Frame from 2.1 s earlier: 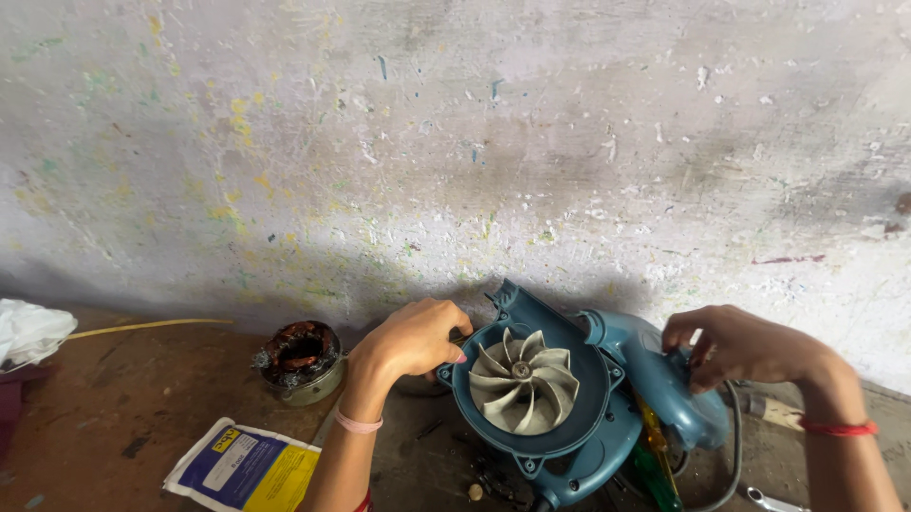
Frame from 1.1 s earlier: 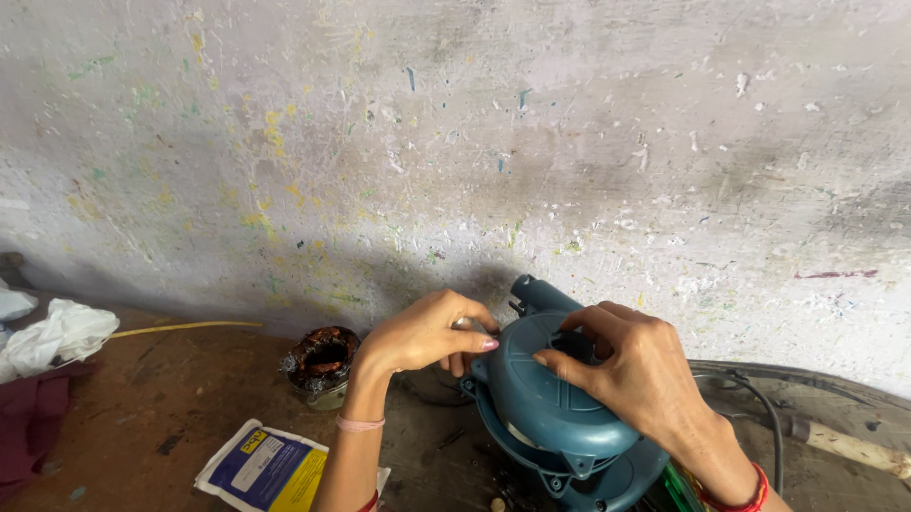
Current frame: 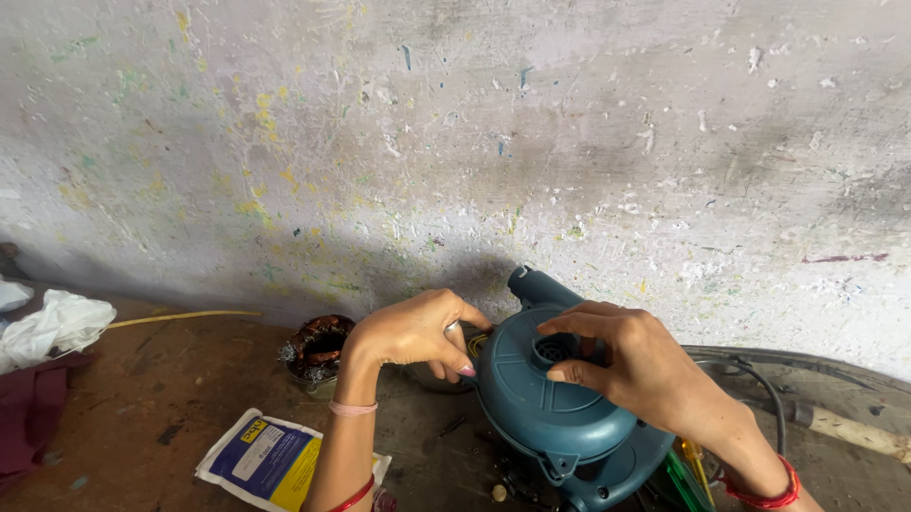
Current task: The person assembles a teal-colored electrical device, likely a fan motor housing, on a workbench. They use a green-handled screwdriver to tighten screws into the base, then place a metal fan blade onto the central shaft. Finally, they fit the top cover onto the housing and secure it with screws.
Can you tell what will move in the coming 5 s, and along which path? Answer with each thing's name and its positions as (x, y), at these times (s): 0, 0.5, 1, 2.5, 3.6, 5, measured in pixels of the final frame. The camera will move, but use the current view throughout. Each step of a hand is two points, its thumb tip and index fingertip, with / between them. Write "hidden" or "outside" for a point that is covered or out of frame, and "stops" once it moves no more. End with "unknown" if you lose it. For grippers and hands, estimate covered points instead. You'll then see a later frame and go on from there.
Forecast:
left hand: (467, 372)/(486, 328) (461, 380)/(488, 327) (457, 384)/(491, 327) (460, 395)/(504, 321) (454, 395)/(508, 327) (467, 370)/(503, 317)
right hand: (546, 381)/(538, 327) (550, 376)/(541, 324) (550, 377)/(535, 328) (652, 382)/(629, 353) (640, 389)/(647, 362) (648, 351)/(656, 369)

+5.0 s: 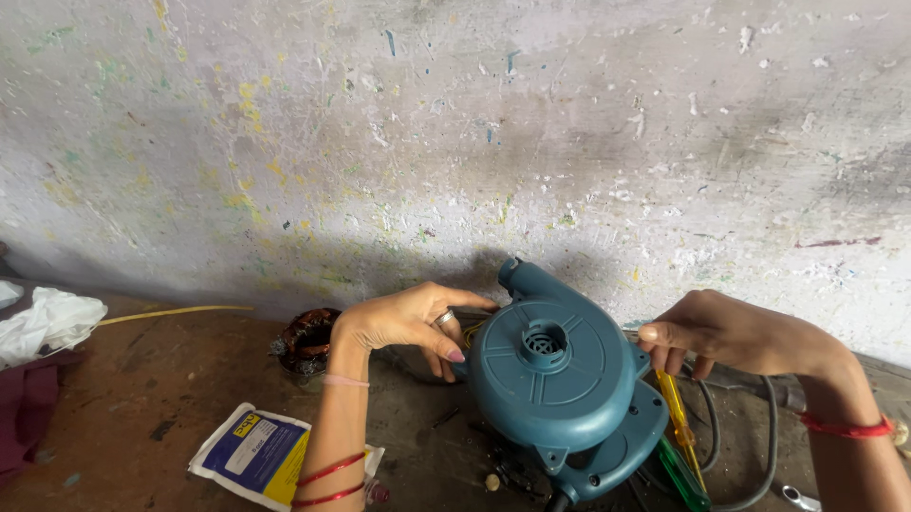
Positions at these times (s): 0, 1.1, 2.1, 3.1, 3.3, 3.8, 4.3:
teal blower motor housing: (592, 455) (592, 457) (593, 453) (561, 439) stops
left hand: (458, 360)/(495, 307) (453, 381)/(497, 307) (504, 303)/(501, 307) (505, 354)/(479, 306) (547, 402)/(550, 277) (536, 407)/(556, 314) (533, 407)/(555, 314)
right hand: (639, 338)/(647, 357) (630, 339)/(623, 359) (622, 387)/(615, 359) (621, 324)/(590, 341) (632, 323)/(592, 339) stops

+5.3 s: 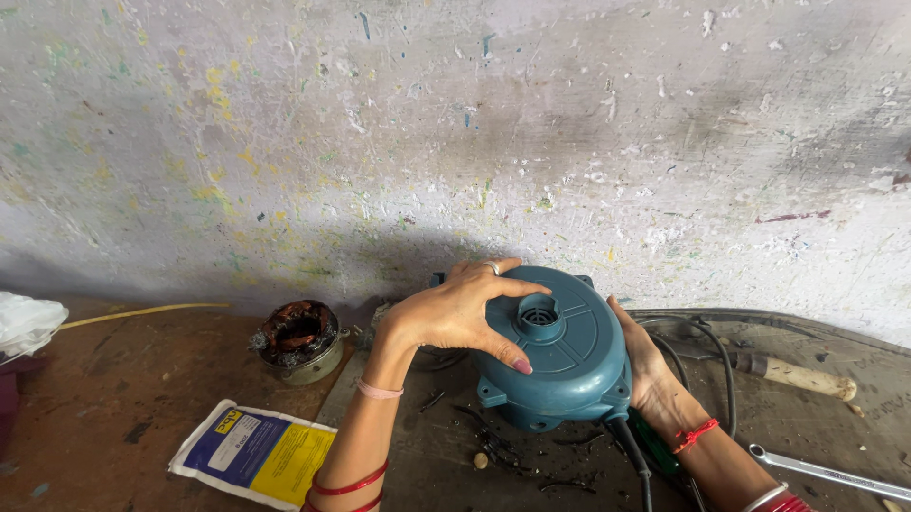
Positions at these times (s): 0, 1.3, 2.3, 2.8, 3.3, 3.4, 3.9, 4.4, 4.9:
left hand: (520, 379)/(545, 297) (534, 346)/(535, 277) (531, 345)/(545, 290) (499, 314)/(527, 285) (452, 296)/(459, 268) (456, 300)/(460, 268) (455, 302)/(459, 265) (456, 299)/(459, 265) (539, 291)/(521, 255)
right hand: (611, 301)/(573, 313) (611, 299)/(589, 307) (539, 474)/(488, 450) (583, 470)/(548, 462) (658, 438)/(637, 445) (669, 423)/(666, 428) (620, 456)/(610, 440) (625, 455)/(612, 435) (633, 454)/(609, 432)

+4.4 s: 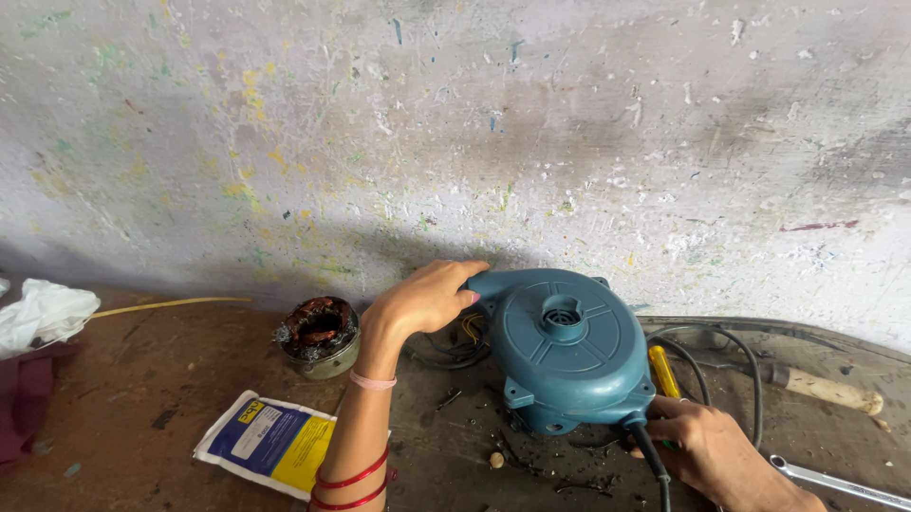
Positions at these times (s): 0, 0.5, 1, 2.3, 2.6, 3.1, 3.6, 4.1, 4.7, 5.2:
left hand: (478, 295)/(481, 264) (562, 288)/(544, 254) (592, 327)/(593, 292) (583, 363)/(595, 295) stops
right hand: (641, 455)/(628, 435) (648, 455)/(625, 432) (648, 454)/(625, 431) (611, 272)/(605, 262) (618, 276)/(610, 266) (622, 279)/(610, 268) (619, 280)/(609, 271) (623, 279)/(613, 268) (623, 275)/(614, 268) (676, 344)/(666, 339)

